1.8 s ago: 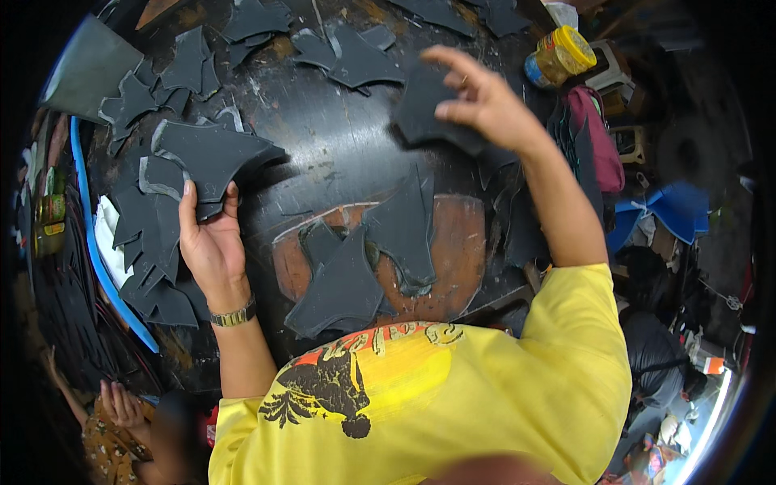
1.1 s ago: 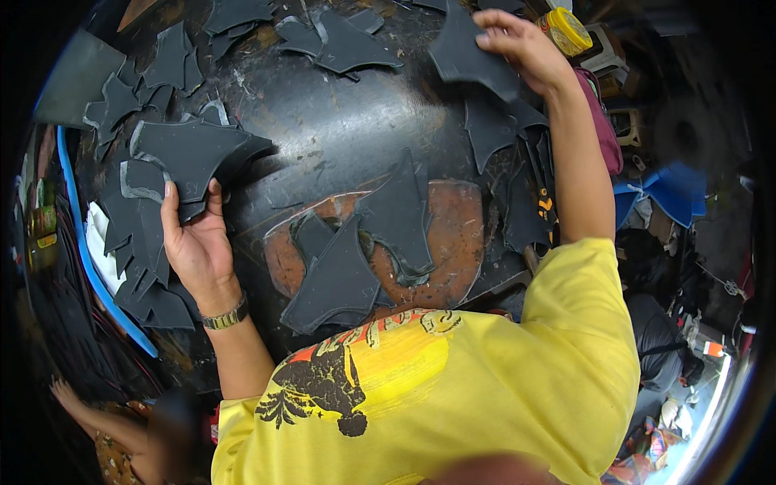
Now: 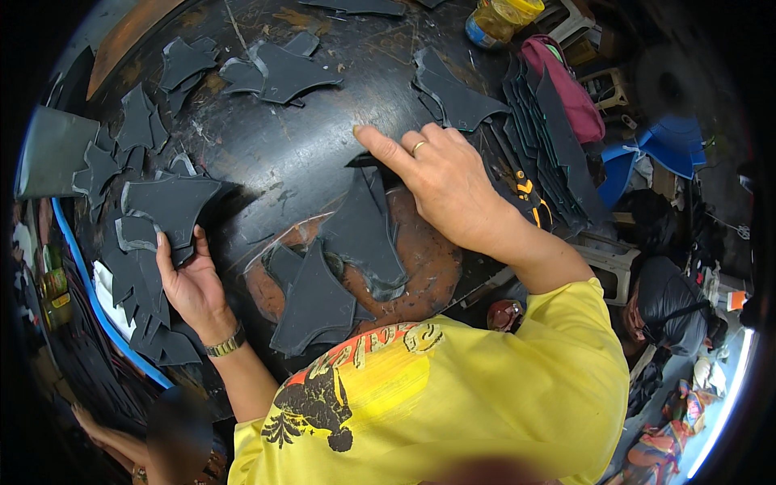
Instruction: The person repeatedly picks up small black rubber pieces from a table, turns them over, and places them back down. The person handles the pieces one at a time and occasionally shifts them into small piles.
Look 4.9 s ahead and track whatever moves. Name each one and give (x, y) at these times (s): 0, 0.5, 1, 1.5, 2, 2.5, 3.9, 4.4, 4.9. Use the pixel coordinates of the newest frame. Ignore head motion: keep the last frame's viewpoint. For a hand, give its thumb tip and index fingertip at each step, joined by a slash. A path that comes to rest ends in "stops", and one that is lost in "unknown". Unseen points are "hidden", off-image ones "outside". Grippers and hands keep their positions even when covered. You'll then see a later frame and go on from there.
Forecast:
fanned stack of black rubber pieces: (167, 206) (169, 207) (170, 208) (173, 207) (172, 204) (175, 208) (198, 197) (201, 196) (208, 187)
black rubber cutout piece: (378, 167) (414, 132) (470, 117) (494, 108) (454, 105) outside outside outside outside
black rubber cutout piece: (455, 95) (455, 95) (455, 95) (455, 95) (418, 114) outside (297, 3) outside hidden
left hand: (157, 239)/(160, 223) (156, 242)/(158, 224) (157, 242)/(159, 225) (159, 241)/(161, 222) (165, 233)/(171, 219) (169, 231)/(177, 215) (192, 222)/(204, 207) (199, 220)/(210, 207) (206, 215)/(216, 206)
right hand: (412, 169)/(371, 129) (437, 143)/(422, 110) (474, 119)/(474, 86) (494, 110)/(493, 72) (455, 117)/(457, 77) outside outside outside (246, 34)/outside

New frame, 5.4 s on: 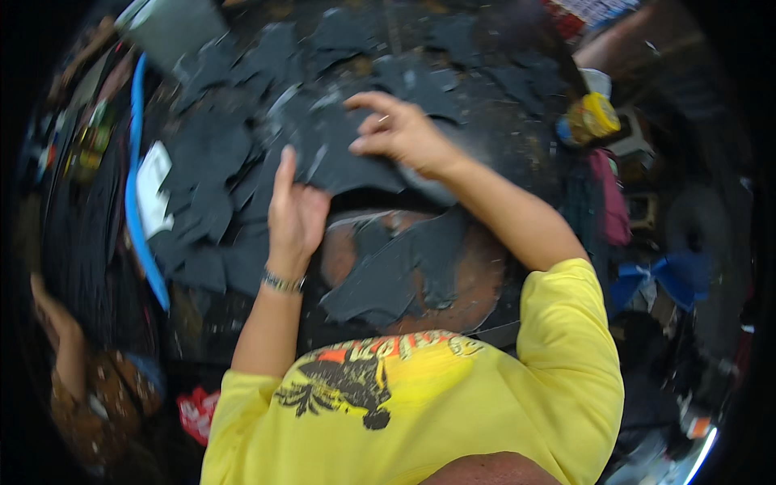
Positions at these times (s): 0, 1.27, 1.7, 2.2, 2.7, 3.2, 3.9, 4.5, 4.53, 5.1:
fanned stack of black rubber pieces: (333, 145) (342, 144) (348, 136) (361, 133) (357, 142) (358, 150) (365, 157) (366, 158) (365, 156) (329, 141)
left hand: (288, 152)/(319, 133) (310, 154)/(336, 149) (294, 145)/(330, 134) (316, 150)/(345, 146) (319, 154)/(344, 150) (324, 156)/(348, 156) (351, 171)/(360, 174) (358, 174)/(363, 172) (355, 172)/(360, 169) (317, 146)/(320, 144)
right hand: (356, 150)/(347, 110) (380, 142)/(379, 102) (401, 119)/(396, 90) (405, 132)/(398, 111) (400, 136)/(395, 114) (397, 135)/(390, 118) (394, 148)/(388, 125) (399, 149)/(397, 113) (401, 153)/(400, 113) (476, 246)/(475, 216)

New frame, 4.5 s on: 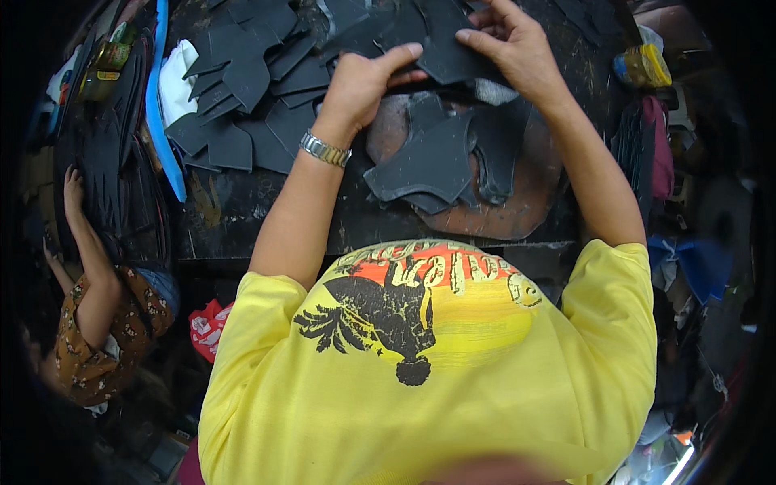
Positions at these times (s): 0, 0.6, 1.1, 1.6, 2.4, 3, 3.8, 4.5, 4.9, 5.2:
fanned stack of black rubber pieces: (424, 36) (384, 22) (396, 10) (391, 10) (389, 4) (383, 5) (348, 0) (354, 7) stops
small stack of black rubber pieces: (498, 145) (498, 145) (500, 135) (520, 120) (534, 121) (541, 129) (511, 115) stops
left hand: (413, 49)/(417, 50) (371, 25)/(373, 24) (376, 32)/(379, 29) (369, 30)/(372, 29) (365, 25)/(367, 24) (359, 26)/(363, 24) (329, 27)/(331, 25) (334, 31)/(341, 29) stops
right hand: (464, 38)/(464, 2) (534, 148)/(536, 116) (487, 160)/(521, 105) (500, 150)/(534, 109) (562, 135)/(599, 106) (565, 141)/(589, 117) (528, 136)/(538, 103) (520, 134)/(536, 103) (515, 135)/(538, 102) (521, 134)/(543, 102)

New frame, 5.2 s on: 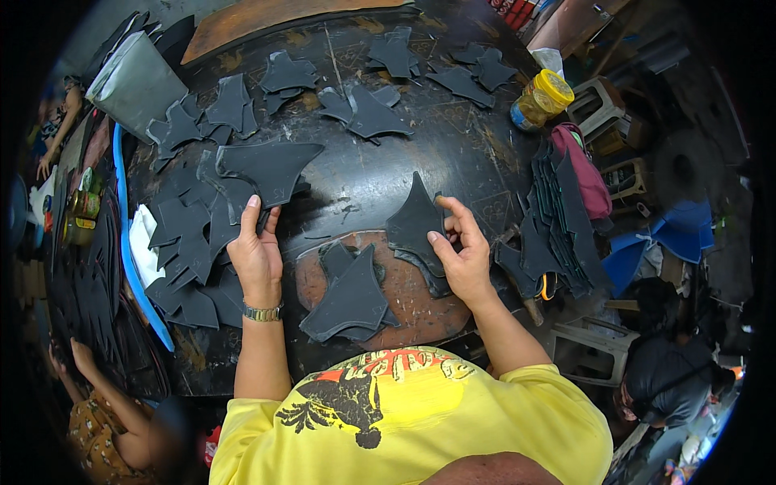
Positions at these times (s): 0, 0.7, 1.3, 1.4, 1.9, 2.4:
fanned stack of black rubber pieces: (261, 172) (263, 172) (263, 172) (264, 171) (281, 170) (302, 172)
left hand: (251, 201)/(255, 196) (253, 201)/(256, 195) (255, 201)/(257, 195) (256, 201)/(256, 194) (274, 197)/(278, 189) (291, 197)/(297, 191)
right hand: (431, 239)/(441, 201) (433, 257)/(440, 210) (424, 258)/(431, 214) (424, 258)/(430, 214) (428, 255)/(441, 202) (429, 252)/(442, 196)

